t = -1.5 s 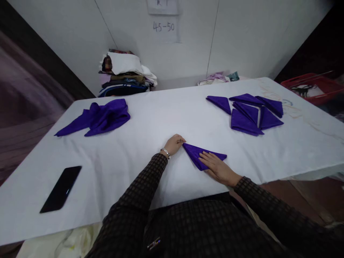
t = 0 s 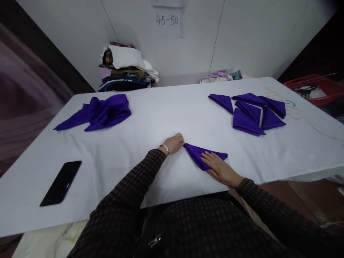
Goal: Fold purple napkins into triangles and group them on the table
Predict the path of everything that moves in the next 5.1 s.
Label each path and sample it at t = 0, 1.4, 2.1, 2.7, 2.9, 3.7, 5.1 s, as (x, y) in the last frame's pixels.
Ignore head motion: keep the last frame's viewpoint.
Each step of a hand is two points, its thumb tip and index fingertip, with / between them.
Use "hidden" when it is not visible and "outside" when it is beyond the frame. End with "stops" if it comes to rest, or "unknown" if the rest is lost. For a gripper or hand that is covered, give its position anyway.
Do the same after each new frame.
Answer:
left hand: (183, 142)/(183, 146) (191, 145)/(185, 152) (187, 142)/(185, 144) (186, 141)/(185, 143) (186, 141)/(184, 143) (181, 142)/(187, 137) (198, 163)/(198, 145)
right hand: (208, 169)/(200, 158) (207, 169)/(199, 159) (206, 170)/(200, 157) (206, 169)/(201, 158) (204, 170)/(200, 158) (194, 171)/(190, 157) (224, 167)/(219, 151)

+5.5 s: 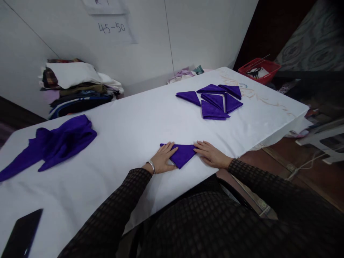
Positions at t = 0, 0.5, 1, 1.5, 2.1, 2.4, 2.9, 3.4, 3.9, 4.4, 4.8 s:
purple napkin folded into a triangle: (181, 153) (180, 151) (178, 149) (177, 151) (176, 152) (176, 151) (176, 150) stops
left hand: (176, 168)/(178, 147) (172, 154)/(176, 149) (170, 147)/(169, 145) (168, 148)/(169, 148) (162, 161)/(159, 162) (158, 158)/(156, 162) (158, 155)/(157, 157) (178, 165)/(171, 149) (177, 164)/(170, 148) (179, 163)/(170, 149) (178, 161)/(170, 148)
right hand: (201, 156)/(193, 149) (197, 146)/(190, 144) (195, 148)/(195, 147) (174, 158)/(171, 145) (174, 156)/(172, 144) (174, 154)/(171, 143) (175, 155)/(173, 144) (169, 159)/(167, 146) (167, 164)/(166, 147) (196, 161)/(192, 146) (205, 153)/(202, 147)

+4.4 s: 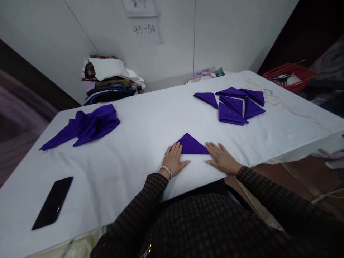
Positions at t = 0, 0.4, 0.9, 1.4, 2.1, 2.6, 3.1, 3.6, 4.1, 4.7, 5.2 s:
left hand: (189, 161)/(182, 145) (189, 159)/(182, 145) (189, 158)/(182, 144) (189, 159)/(182, 145) (188, 157)/(183, 146) (187, 153)/(183, 146) (188, 156)/(183, 147) (187, 156)/(183, 146) (187, 155)/(183, 146) (179, 142)/(181, 145) (179, 138)/(181, 143)
right hand: (207, 161)/(204, 146) (217, 155)/(214, 148) (211, 152)/(209, 153) (190, 153)/(188, 141) (184, 147)/(184, 136) (179, 136)/(178, 130) (178, 134)/(176, 127) (182, 125)/(180, 121) (186, 134)/(187, 129) (183, 139)/(180, 133) (183, 137)/(180, 130)

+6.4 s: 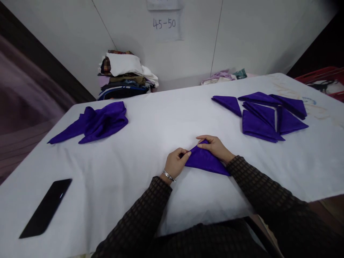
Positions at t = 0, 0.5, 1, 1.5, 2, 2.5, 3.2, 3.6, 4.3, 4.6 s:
left hand: (190, 153)/(188, 157) (189, 154)/(187, 158) (189, 156)/(190, 154) (188, 155)/(188, 157) (187, 156)/(188, 154) (187, 155)/(185, 152) (182, 161)/(180, 160) (168, 161)/(169, 162) (206, 165)/(197, 147) (207, 166)/(197, 148)
right hand: (198, 146)/(196, 139) (199, 145)/(196, 139) (200, 145)/(196, 139) (199, 145)/(196, 138) (191, 171)/(190, 151) (189, 169)/(193, 150) (190, 169)/(195, 148) unknown

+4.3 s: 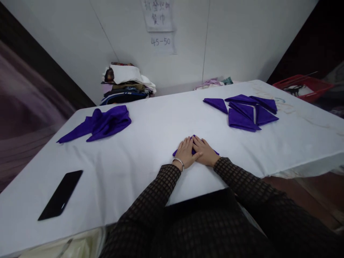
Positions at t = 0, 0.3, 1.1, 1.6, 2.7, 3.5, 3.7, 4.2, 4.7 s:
left hand: (200, 152)/(193, 139) (201, 153)/(192, 141) (202, 154)/(193, 141) (193, 154)/(193, 142) (192, 152)/(190, 141) (194, 154)/(188, 140) (188, 157)/(182, 144) (180, 163)/(173, 150) (201, 151)/(194, 137)
right hand: (192, 156)/(189, 141) (197, 159)/(196, 144) (214, 173)/(210, 156) (181, 152)/(182, 138) (189, 154)/(188, 138) (186, 152)/(187, 137) unknown

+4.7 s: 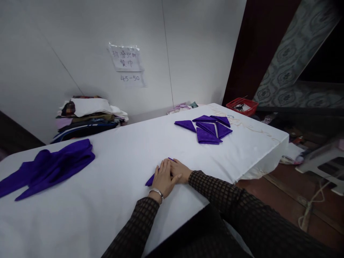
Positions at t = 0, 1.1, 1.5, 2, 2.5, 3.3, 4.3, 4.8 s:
left hand: (178, 174)/(170, 161) (154, 188)/(143, 179) (173, 174)/(167, 162) (161, 185)/(154, 172) (154, 179)/(149, 171) (163, 181)/(156, 170) (165, 176)/(158, 167) (143, 183)/(141, 176)

